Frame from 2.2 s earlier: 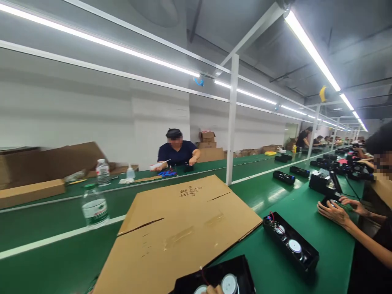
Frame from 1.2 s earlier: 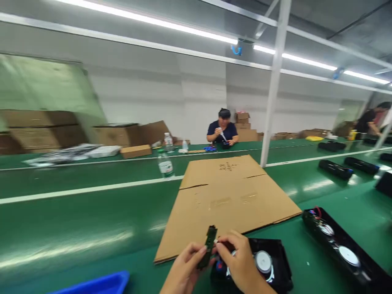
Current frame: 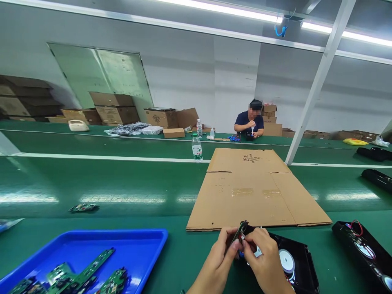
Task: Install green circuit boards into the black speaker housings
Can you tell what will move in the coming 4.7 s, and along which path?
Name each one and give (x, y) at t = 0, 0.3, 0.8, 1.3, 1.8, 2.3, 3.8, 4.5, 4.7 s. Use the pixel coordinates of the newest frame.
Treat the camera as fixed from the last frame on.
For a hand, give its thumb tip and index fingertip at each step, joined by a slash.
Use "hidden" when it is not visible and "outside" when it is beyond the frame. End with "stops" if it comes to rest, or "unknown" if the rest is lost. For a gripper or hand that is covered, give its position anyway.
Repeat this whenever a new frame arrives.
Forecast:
black speaker housing: (279, 263) (279, 263) (279, 263) (279, 263) (279, 263) (275, 257) stops
green circuit board: (239, 235) (237, 242) (233, 239) (237, 243) (232, 247) (232, 254) (265, 257) (265, 255) (258, 250)
left hand: (238, 240)/(242, 235) (237, 236)/(242, 234) (236, 233)/(240, 227) (243, 240)/(243, 230) (238, 251)/(242, 233) (239, 257)/(235, 249) (263, 262)/(268, 244) (262, 256)/(274, 245) (253, 250)/(259, 231)
right hand: (244, 241)/(244, 251) (246, 241)/(244, 253) (245, 241)/(244, 254) (246, 240)/(244, 254) (244, 243)/(240, 254) (265, 247)/(255, 243) (272, 266)/(269, 277) (270, 262)/(266, 256) (264, 261)/(265, 249)

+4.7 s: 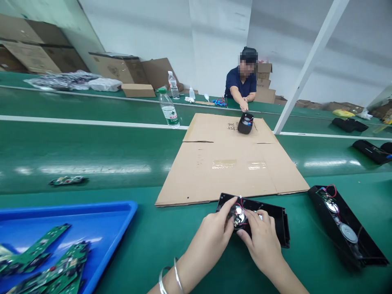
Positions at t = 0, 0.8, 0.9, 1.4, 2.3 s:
left hand: (231, 217)/(238, 199) (238, 221)/(240, 202) (239, 221)/(240, 202) (238, 220)/(236, 198) (238, 217)/(245, 199)
right hand: (242, 225)/(244, 213) (249, 229)/(244, 231) (249, 229)/(244, 231) (252, 228)/(247, 230) (249, 230)/(244, 230)

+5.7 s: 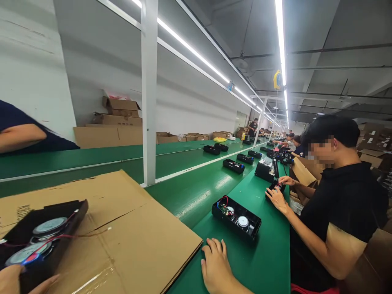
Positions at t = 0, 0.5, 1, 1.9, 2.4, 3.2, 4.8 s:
right hand: (205, 259)/(199, 254) (209, 255)/(205, 248) (214, 247)/(213, 239) unknown

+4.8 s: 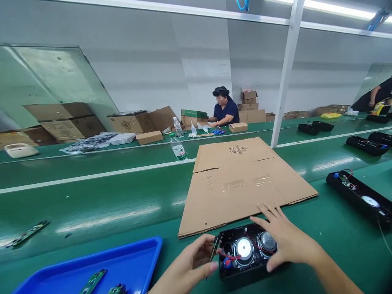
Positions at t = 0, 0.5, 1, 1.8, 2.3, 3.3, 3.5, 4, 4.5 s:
black speaker housing: (251, 249) (251, 238) (252, 238) (256, 235) stops
green circuit board: (214, 253) hidden hidden (244, 236) (245, 237) (249, 240) (242, 239) (238, 234) (238, 230)
right hand: (263, 274)/(248, 223) (260, 265)/(264, 237) (264, 255)/(269, 256) (255, 242)/(252, 242) (256, 243)/(251, 248) (257, 243)/(252, 244) (252, 239)/(249, 234) (252, 222)/(251, 228) (262, 232)/(258, 236)

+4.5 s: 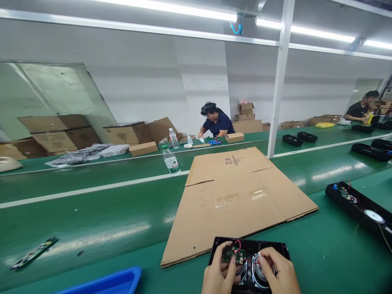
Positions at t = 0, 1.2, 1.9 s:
green circuit board: (233, 256) (243, 266) (246, 266)
left hand: (237, 255)/(232, 247) (243, 269)/(248, 254) (244, 269)/(248, 258)
right hand: (259, 259)/(255, 265) (255, 271)/(252, 282) (255, 277)/(248, 257)

